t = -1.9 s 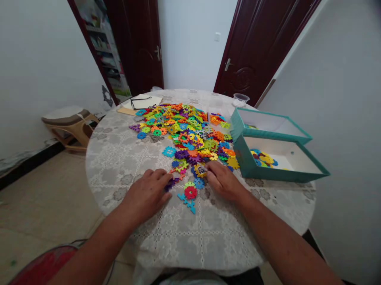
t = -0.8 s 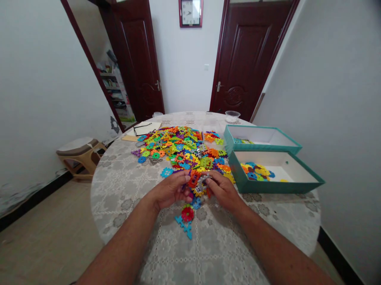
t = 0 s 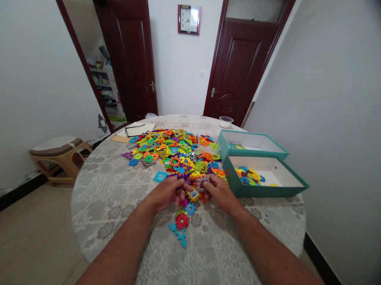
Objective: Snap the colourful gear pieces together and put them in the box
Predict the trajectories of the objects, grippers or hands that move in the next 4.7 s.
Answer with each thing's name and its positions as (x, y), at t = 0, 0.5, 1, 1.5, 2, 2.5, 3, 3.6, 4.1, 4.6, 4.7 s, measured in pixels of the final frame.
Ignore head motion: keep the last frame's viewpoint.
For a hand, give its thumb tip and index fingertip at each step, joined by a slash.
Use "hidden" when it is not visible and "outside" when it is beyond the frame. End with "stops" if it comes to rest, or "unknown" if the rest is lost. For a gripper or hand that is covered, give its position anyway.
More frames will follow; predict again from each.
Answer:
red round gear: (182, 221) (182, 221) (182, 221) (192, 212) (198, 215) stops
light blue triangular piece: (179, 235) (179, 235) (179, 235) (182, 226) (188, 207) (192, 193) hidden hidden (194, 190) (181, 173) (181, 173)
grey gear piece: (203, 184) (227, 151) hidden hidden hidden hidden hidden hidden hidden hidden hidden
purple toothed piece: (180, 181) (163, 167) (163, 168) (162, 168) (171, 171) (174, 173) (185, 188) (189, 195) (188, 192) (178, 179) (178, 179)
left hand: (187, 180)/(190, 185) (169, 165)/(169, 171) (168, 166)/(169, 171) (166, 166)/(168, 172) (175, 171)/(176, 175) (177, 172)/(177, 177) (187, 189)/(187, 191) (186, 199)/(194, 188) (192, 199)/(197, 183) (185, 181)/(181, 184) (186, 181)/(183, 185)
right hand: (203, 182)/(202, 185) (231, 152)/(229, 152) (196, 203)/(193, 200) (192, 233)/(189, 231) (209, 192)/(210, 196) (199, 190)/(200, 182) (198, 191)/(201, 192) (207, 181)/(215, 186) (200, 193)/(194, 189) (198, 203)/(199, 189) (199, 203)/(200, 193)

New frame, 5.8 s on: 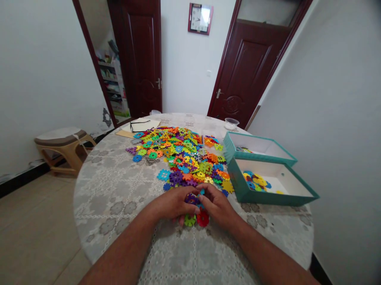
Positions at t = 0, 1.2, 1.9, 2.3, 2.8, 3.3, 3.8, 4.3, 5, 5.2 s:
light blue triangular piece: (201, 193) (199, 195) (213, 182) (223, 141) hidden hidden hidden hidden hidden hidden
yellow square window piece: (191, 198) (191, 198) (191, 198) (191, 198) (189, 199) (193, 200) (191, 187) (200, 185) (188, 197) (187, 200)
purple toothed piece: (192, 199) (193, 190) (191, 184) (188, 184) hidden hidden hidden hidden hidden hidden
left hand: (199, 211)/(201, 198) (198, 190)/(195, 197) (185, 179)/(185, 180) (179, 188)/(182, 187) (185, 199)/(188, 191) (179, 185)/(187, 177) (186, 182)/(189, 172) (164, 177)/(166, 168) (174, 190)/(172, 183) (170, 191)/(171, 188)
right hand: (199, 197)/(196, 190) (201, 191)/(198, 189) (207, 187)/(204, 180) (219, 143)/(218, 135) (196, 201)/(192, 193) (197, 196)/(198, 198) (192, 190)/(198, 190) (202, 185)/(202, 184) (195, 195)/(195, 196) (194, 198)/(193, 199)

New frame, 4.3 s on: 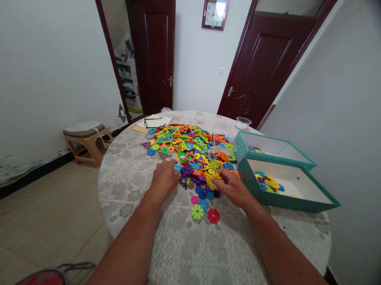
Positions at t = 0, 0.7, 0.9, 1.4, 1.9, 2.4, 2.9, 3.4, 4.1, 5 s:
yellow square window piece: (213, 180) (205, 189) (203, 192) (215, 187) (216, 188) (212, 188) (212, 181) (211, 181) (261, 141) hidden
left hand: (176, 170)/(178, 163) (185, 183)/(183, 177) (181, 184)/(182, 181) (188, 183)/(185, 183) (189, 178)/(191, 174) (187, 164)/(187, 165) (199, 169)/(197, 172) (204, 175)/(205, 179) (173, 170)/(172, 166) (177, 178)/(178, 176)
right hand: (213, 181)/(213, 180) (206, 189)/(206, 191) (205, 193)/(204, 193) (216, 187)/(214, 187) (220, 188)/(219, 189) (215, 189)/(211, 188) (213, 181)/(212, 175) (212, 181)/(210, 175) (263, 140)/(265, 135) (211, 188)/(206, 189)

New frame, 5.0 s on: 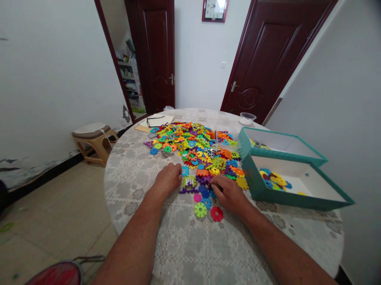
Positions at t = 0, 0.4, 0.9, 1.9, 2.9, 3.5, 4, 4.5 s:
light blue square piece: (185, 170) (185, 171) (183, 171) (191, 184) (205, 180) (227, 181) (276, 135) (258, 143)
lime green square window piece: (189, 183) (189, 183) (189, 183) hidden (212, 186) (229, 181) (276, 135) hidden
purple toothed piece: (189, 191) (189, 191) (189, 191) (189, 191) (189, 191) (189, 191) (199, 196) (197, 187)
left hand: (179, 176)/(181, 175) (180, 176)/(183, 171) (178, 178)/(181, 167) (188, 186)/(190, 178) (207, 181)/(201, 180) (204, 179)/(198, 182) (193, 201)/(199, 189) (197, 197)/(203, 184)
right hand: (214, 186)/(209, 187) (212, 188)/(208, 189) (213, 188)/(208, 189) (213, 188)/(209, 189) (211, 185)/(208, 177) (234, 183)/(225, 178) (278, 138)/(274, 129) (221, 180)/(216, 180)

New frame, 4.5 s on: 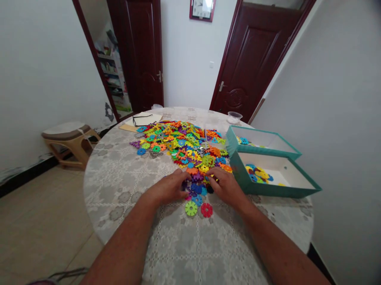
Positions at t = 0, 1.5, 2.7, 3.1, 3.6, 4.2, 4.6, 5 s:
red round gear: (207, 210) (207, 210) (207, 210) (206, 210) (199, 198) (199, 200) stops
lime green round gear: (191, 208) (191, 208) (192, 209) (192, 205) (188, 199) stops
purple toothed piece: (187, 186) (191, 179) hidden hidden hidden hidden hidden hidden
left hand: (187, 196)/(193, 183) (192, 185)/(197, 175) (188, 205)/(193, 190) (189, 213)/(191, 197) (185, 206)/(187, 197) stops
right hand: (210, 178)/(205, 177) (199, 188)/(194, 184) (211, 212)/(212, 204) (209, 215)/(208, 207) (201, 198)/(196, 188) (201, 203)/(197, 200) stops

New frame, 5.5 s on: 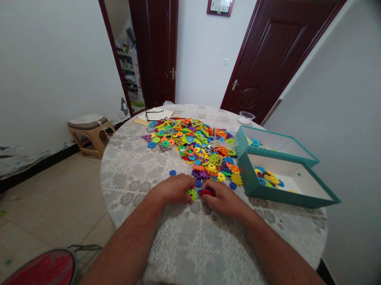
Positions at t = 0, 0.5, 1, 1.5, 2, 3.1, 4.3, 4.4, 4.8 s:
lime green round gear: (192, 194) (197, 189) (208, 185) hidden hidden hidden hidden hidden hidden
orange toothed piece: (199, 168) (199, 168) (199, 168) (199, 168) (199, 168) (198, 163) (208, 174) (209, 176) (216, 174)
purple square piece: hidden hidden hidden (200, 175) (200, 175) (200, 175) (201, 183) (201, 183) (201, 178)
left hand: (190, 203)/(192, 193) (196, 198)/(203, 187) (197, 182)/(196, 182) (174, 175)/(174, 169) (193, 177)/(194, 165) (196, 169)/(197, 163) (200, 177)/(204, 173) (201, 177)/(205, 174) (202, 173)/(205, 162)
right hand: (205, 196)/(205, 197) (205, 194)/(203, 192) (205, 192)/(201, 188) (266, 163)/(265, 156) (217, 178)/(213, 172) (210, 179)/(208, 171) (216, 170)/(213, 172) (213, 172)/(212, 171) (218, 173)/(216, 171)

